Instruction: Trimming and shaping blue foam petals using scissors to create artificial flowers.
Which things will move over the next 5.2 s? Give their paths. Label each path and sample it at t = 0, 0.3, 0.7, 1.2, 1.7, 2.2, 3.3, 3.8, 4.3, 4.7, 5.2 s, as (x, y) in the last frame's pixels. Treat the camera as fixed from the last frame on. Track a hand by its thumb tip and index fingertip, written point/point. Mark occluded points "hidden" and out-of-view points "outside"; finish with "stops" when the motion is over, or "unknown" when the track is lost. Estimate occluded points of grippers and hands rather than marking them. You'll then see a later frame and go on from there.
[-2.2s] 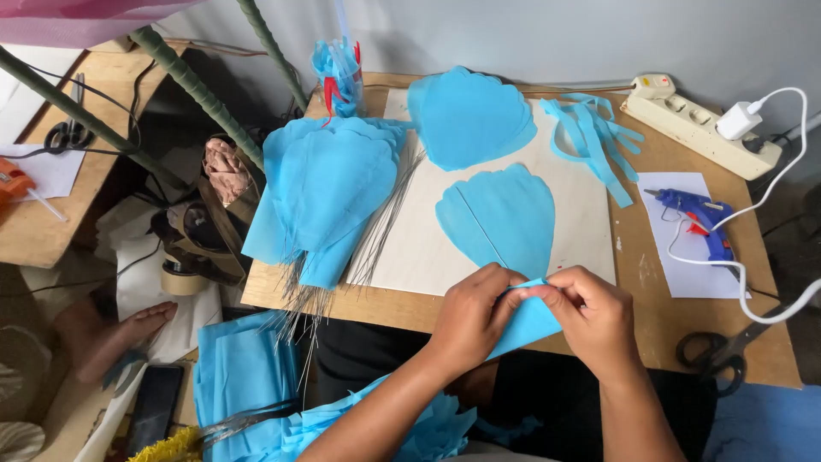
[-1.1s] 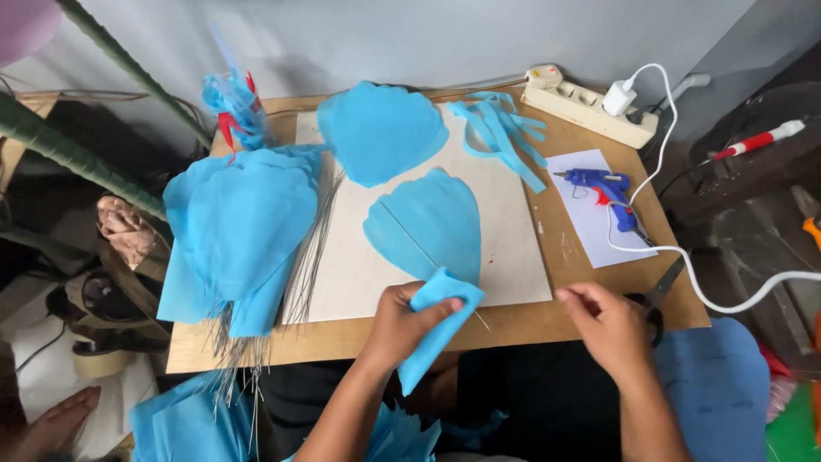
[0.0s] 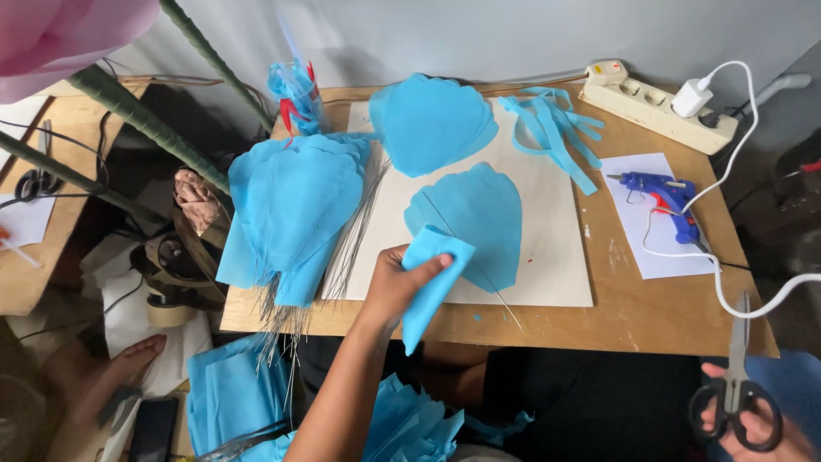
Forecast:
folded blue foam sheet: (432, 282) (448, 302) (434, 311) (432, 312) (434, 315) (436, 311) (436, 314) (439, 314) (452, 329) (464, 330) (475, 330)
large black-handled scissors: (736, 379) (598, 410) (520, 358) (512, 351) (513, 351) (513, 351) (513, 353) (514, 350) (517, 344) (523, 339) (531, 339)
left hand: (450, 258)/(424, 278) (471, 288)/(461, 294) (463, 299)/(453, 302) (465, 302)/(424, 310) (466, 300)/(437, 309) (457, 279)/(448, 297) (460, 283)/(439, 303) (464, 284)/(444, 305) (486, 301)/(459, 318) (499, 306)/(482, 319) (509, 307)/(496, 323)
right hand: (736, 406)/(710, 370) (620, 408)/(580, 415) (522, 395)/(505, 361) (505, 383)/(499, 350) (504, 381)/(500, 352) (505, 382)/(500, 354) (508, 384)/(503, 366) (508, 380)/(505, 364) (510, 374)/(503, 339) (517, 367)/(509, 347) (521, 364)/(512, 351)

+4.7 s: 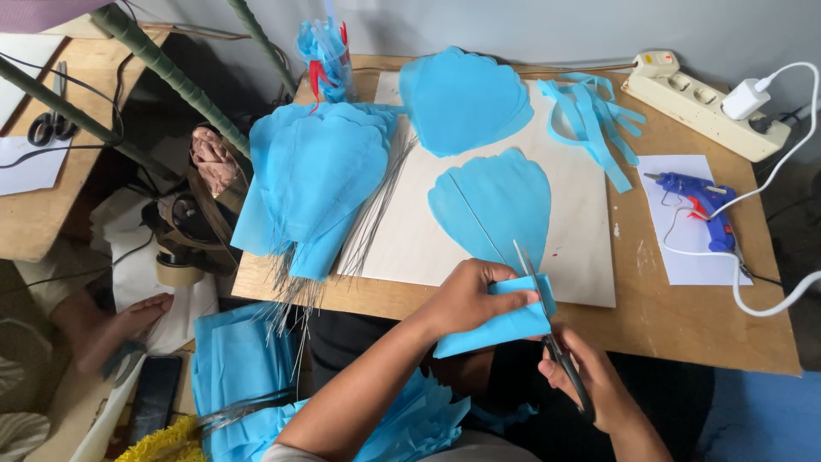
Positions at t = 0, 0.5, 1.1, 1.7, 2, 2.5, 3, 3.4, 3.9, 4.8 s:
folded blue foam sheet: (498, 320) (508, 321) (515, 319) (524, 291) (517, 293) (522, 299) (517, 302) (487, 300) (459, 287) (462, 287)
large black-handled scissors: (550, 334) (559, 335) (565, 329) (574, 316) (573, 320) (578, 318) (599, 269) (575, 271) (541, 333) (541, 334)
left hand: (538, 298)/(518, 311) (548, 300)/(532, 316) (557, 301)/(549, 311) (561, 268)/(545, 280) (555, 273)/(535, 286) (569, 280)/(549, 292) (556, 273)/(552, 269) (514, 296)/(501, 298) (484, 284)/(477, 285) (489, 286)/(480, 287)
right hand: (540, 362)/(533, 340) (546, 359)/(535, 345) (550, 355)/(542, 337) (562, 343)/(552, 324) (558, 350)/(551, 333) (562, 344)/(557, 334) (559, 282)/(578, 258) (541, 295)/(548, 267) (535, 371)/(530, 352) (531, 368)/(531, 353)

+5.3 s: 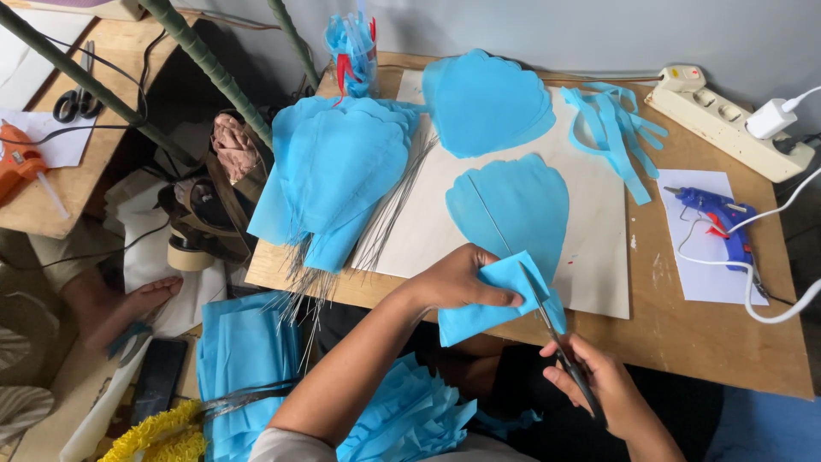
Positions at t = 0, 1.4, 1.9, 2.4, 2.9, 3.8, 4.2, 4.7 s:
folded blue foam sheet: (493, 300) (516, 309) (521, 312) (519, 316) (486, 278) (491, 287) (495, 289) (506, 299)
large black-handled scissors: (555, 340) (567, 337) (572, 332) (596, 288) (566, 317) (553, 343) stops
left hand: (520, 305)/(507, 301) (551, 291)/(513, 302) (558, 291)/(512, 293) (554, 299)/(526, 309) (505, 273)/(505, 269) (515, 285)/(517, 281) (519, 288)/(521, 285) (532, 302)/(517, 301)
right hand: (546, 370)/(543, 360) (553, 361)/(553, 356) (556, 353)/(559, 354) (558, 310)/(568, 292) (555, 344)/(548, 326) (545, 376)/(544, 367) (544, 378)/(545, 369) (543, 371)/(545, 366)

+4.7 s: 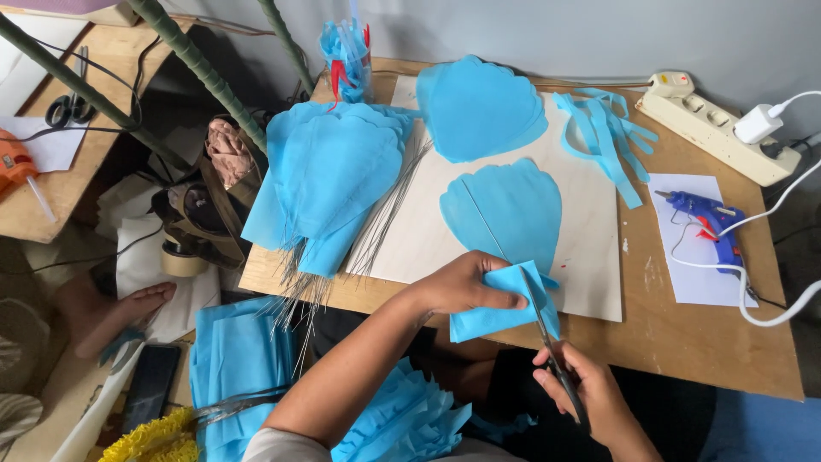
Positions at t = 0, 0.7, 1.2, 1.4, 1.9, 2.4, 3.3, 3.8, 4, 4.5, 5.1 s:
folded blue foam sheet: (499, 303) (516, 316) (509, 304) (487, 273) (490, 278) (493, 282) (509, 310) (518, 319) (514, 314) (508, 282) (475, 252)
large black-handled scissors: (549, 346) (595, 317) (580, 296) (556, 327) (548, 340) (550, 341) (551, 339) (594, 302) (584, 293) (588, 283) (528, 345)
left hand: (525, 306)/(511, 304) (544, 314)/(536, 314) (524, 303)/(513, 307) (502, 270)/(490, 275) (510, 274)/(493, 282) (513, 279)/(484, 286) (533, 310)/(517, 311) (545, 316)/(504, 313) (541, 304)/(506, 314) (517, 284)/(515, 280) (482, 252)/(473, 262)
right hand: (537, 375)/(539, 370) (566, 337)/(570, 316) (550, 321)/(553, 299) (548, 354)/(538, 332) (536, 371)/(534, 356) (538, 375)/(540, 366) (539, 368)/(541, 361) (556, 325)/(569, 298) (545, 316)/(559, 292) (543, 295)/(567, 279) (512, 365)/(509, 350)

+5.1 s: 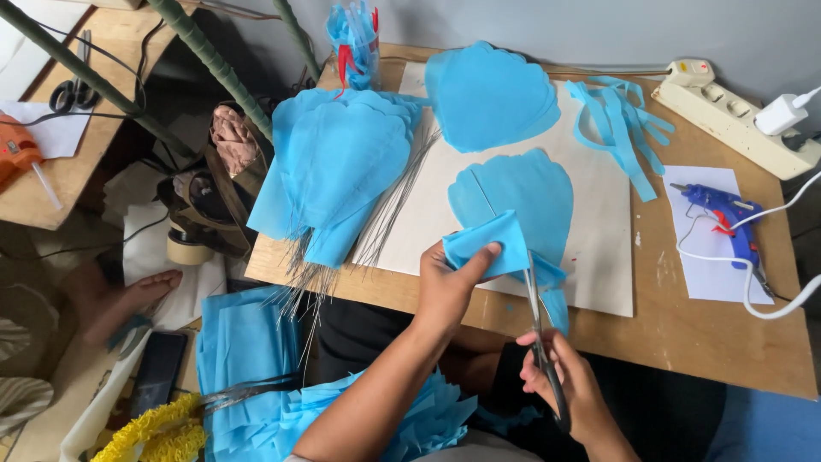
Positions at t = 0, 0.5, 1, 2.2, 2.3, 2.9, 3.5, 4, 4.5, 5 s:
folded blue foam sheet: (488, 246) (498, 254) (500, 256) (522, 284) (522, 284) (528, 292) (532, 295) (529, 295) (504, 255) (498, 250)
large black-handled scissors: (539, 341) (535, 343) (535, 341) (549, 328) (549, 328) (555, 327) (601, 301) (595, 300) (552, 320) (527, 338)
left hand: (494, 247)/(485, 257) (505, 254)/(485, 274) (511, 257)/(485, 277) (535, 284)/(531, 278) (535, 285)/(529, 278) (543, 292)/(535, 289) (541, 289)/(529, 302) (523, 273)/(526, 281) (489, 236)/(494, 248) (487, 233)/(492, 244)
right hand: (522, 361)/(519, 346) (516, 366)/(516, 349) (515, 363)/(518, 354) (529, 353)/(530, 344) (527, 353)/(530, 342) (533, 346)/(535, 347) (551, 315)/(573, 297) (548, 313)/(570, 294) (532, 344)/(526, 318) (508, 364)/(508, 348)

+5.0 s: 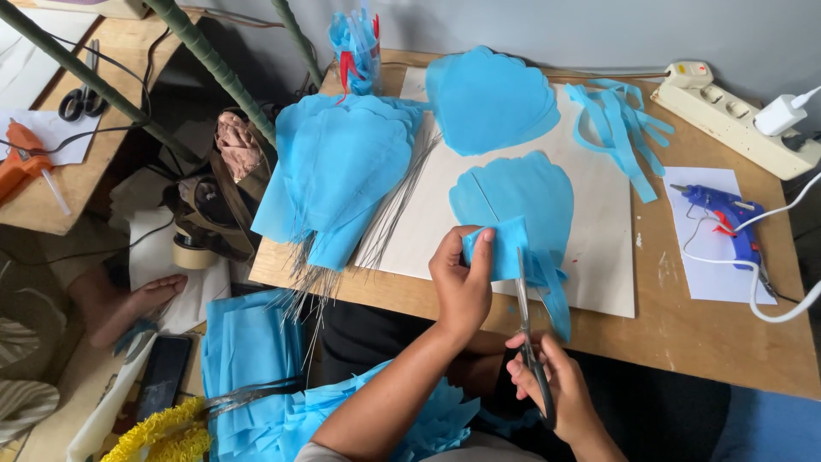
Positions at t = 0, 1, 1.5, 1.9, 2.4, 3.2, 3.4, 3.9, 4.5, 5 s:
folded blue foam sheet: (496, 250) (513, 268) (523, 279) (530, 285) (532, 282) (515, 256) (509, 248) (510, 252) (518, 267) (535, 286)
large black-handled scissors: (527, 338) (536, 334) (545, 329) (550, 326) (552, 322) (545, 330) (529, 334) (527, 329) (533, 329) (547, 323)
left hand: (485, 233)/(491, 244) (503, 248)/(506, 262) (515, 256)/(519, 269) (524, 260)/(527, 274) (528, 258)/(529, 273) (508, 236)/(515, 242) (504, 231)/(502, 233) (503, 233)/(498, 239) (514, 246)/(508, 254) (533, 260)/(525, 270)
right hand: (508, 363)/(509, 348) (516, 357)/(517, 354) (522, 353)/(524, 349) (528, 349)/(530, 343) (533, 343)/(532, 336) (528, 351)/(526, 332) (512, 358)/(511, 341) (507, 353)/(509, 346) (511, 352)/(512, 349) (526, 345)/(524, 333)

